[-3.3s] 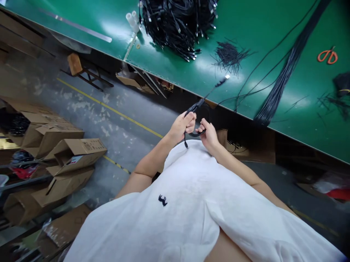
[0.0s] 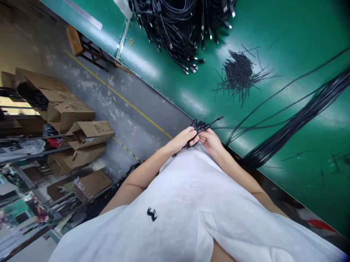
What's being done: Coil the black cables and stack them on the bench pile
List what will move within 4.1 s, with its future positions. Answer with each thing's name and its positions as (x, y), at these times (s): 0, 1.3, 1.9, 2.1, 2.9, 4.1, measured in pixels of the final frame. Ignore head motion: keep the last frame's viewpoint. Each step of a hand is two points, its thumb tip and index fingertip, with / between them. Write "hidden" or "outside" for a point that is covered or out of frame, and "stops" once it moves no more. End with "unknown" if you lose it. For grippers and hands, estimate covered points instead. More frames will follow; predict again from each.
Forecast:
black USB cable: (199, 131) (173, 147) (187, 126) (195, 126) (192, 110) (206, 82)
left hand: (199, 129)/(194, 134) (182, 135)/(183, 132) (192, 122)/(191, 121) (202, 127)/(203, 128) (196, 124)/(199, 115) (208, 81)/(211, 84)
right hand: (196, 135)/(198, 134) (181, 134)/(187, 133) (192, 123)/(195, 123) (197, 120)/(199, 120) (202, 114)/(204, 115) (206, 103)/(208, 109)

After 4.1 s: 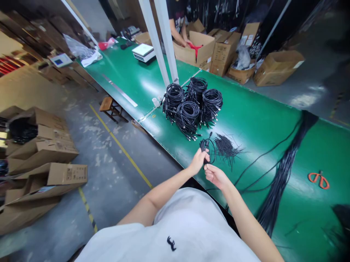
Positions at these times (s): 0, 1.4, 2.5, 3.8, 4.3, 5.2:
black USB cable: (207, 151) (184, 111) (180, 105) (180, 116) stops
black USB cable: (260, 178) (260, 178) (242, 190) (283, 226) (210, 195) outside
left hand: (207, 150)/(209, 152) (175, 115)/(171, 107) (179, 108)/(178, 111) (187, 213)/(183, 216) (167, 225)/(168, 229) (173, 259)/(181, 255)
right hand: (206, 165)/(207, 170) (192, 112)/(190, 115) (223, 199)/(219, 196) unknown

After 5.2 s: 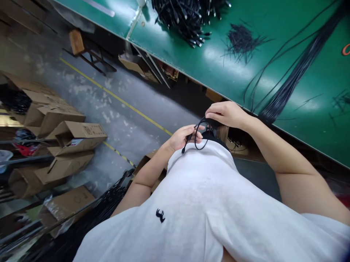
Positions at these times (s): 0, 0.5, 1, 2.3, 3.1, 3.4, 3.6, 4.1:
black USB cable: (201, 135) (185, 110) (175, 95) (213, 112) (189, 108) (194, 91) (220, 94) (183, 90)
left hand: (196, 127)/(202, 129) (166, 107)/(172, 100) (153, 89)/(159, 82) (190, 100)/(198, 95) (171, 95)/(179, 87) (188, 95)/(194, 95) (217, 113)/(217, 121) (155, 91)/(160, 78)
right hand: (206, 115)/(205, 117) (255, 96)/(252, 104) (253, 124)/(250, 130) (236, 84)/(230, 94) (247, 97)/(244, 98) (225, 137)/(226, 142) (216, 109)/(216, 117) (239, 128)/(240, 133)

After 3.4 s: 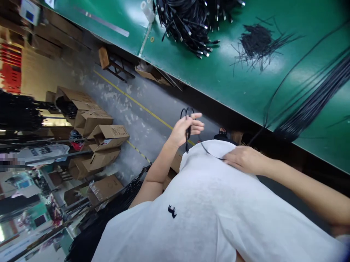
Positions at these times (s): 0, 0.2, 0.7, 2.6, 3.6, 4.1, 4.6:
black USB cable: (189, 127) (209, 134) (179, 123) (190, 124) (210, 124) (223, 134) (236, 131)
left hand: (191, 118)/(197, 116) (216, 140)/(219, 144) (161, 114)/(165, 102) (196, 119)/(201, 122) (223, 130)/(224, 131) (220, 118)/(230, 123) (244, 125)/(242, 134)
right hand: (228, 159)/(230, 161) (216, 135)/(218, 138) (248, 145)/(250, 149) (228, 159)/(225, 160) (244, 134)/(244, 140) (265, 121)/(260, 126) outside

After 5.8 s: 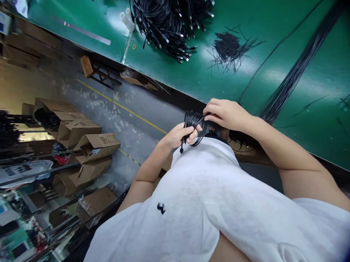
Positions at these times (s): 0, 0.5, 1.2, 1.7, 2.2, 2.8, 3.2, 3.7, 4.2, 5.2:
black USB cable: (195, 127) (195, 144) (174, 153) (178, 122) (177, 108) (185, 83) (189, 89) (177, 98) (170, 109) (190, 96)
black twist tie: hidden hidden hidden hidden (248, 50) (237, 69) (191, 99) (181, 103) hidden hidden
left hand: (196, 128)/(200, 130) (189, 134)/(195, 144) (174, 144)/(182, 156) (182, 127)/(181, 134) (178, 110)/(179, 120) (183, 86)/(184, 100) (188, 86)/(189, 97) (177, 101)/(180, 104) (173, 106)/(176, 111) (189, 92)/(195, 89)
right hand: (204, 119)/(202, 114) (196, 130)/(195, 132) (180, 152)/(180, 145) (183, 123)/(178, 125) (252, 45)/(253, 48) (235, 64)/(233, 64) (190, 94)/(191, 99) (183, 102)/(181, 105) (173, 109)/(174, 109) (194, 96)/(194, 98)

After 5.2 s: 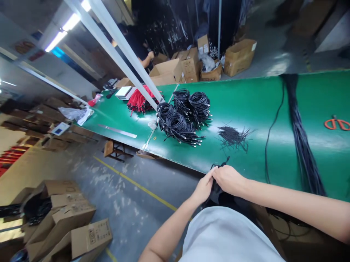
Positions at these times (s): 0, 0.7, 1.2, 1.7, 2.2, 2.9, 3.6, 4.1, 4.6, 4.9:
black USB cable: (218, 182) (229, 160) (226, 158) (232, 152) (203, 86) (198, 94) (198, 94) (198, 94) hidden hidden
black USB cable: (270, 131) (270, 131) (270, 131) (270, 131) (270, 131) (270, 131) (270, 137) (314, 186) (247, 171) (189, 212)
left hand: (215, 178)/(219, 171) (230, 174)/(230, 170) (234, 159)/(233, 158) (232, 151)/(230, 154) (193, 94)/(196, 94) (195, 104)/(196, 101) (264, 226)/(264, 221) (207, 222)/(204, 227) outside (148, 250)/(154, 255)
right hand: (219, 178)/(218, 179) (231, 170)/(230, 172) (235, 160)/(236, 166) (229, 169)/(230, 165) (204, 107)/(203, 104) (228, 170)/(224, 170) (271, 199)/(268, 213) outside (231, 223)/(226, 214) (255, 239)/(258, 240)

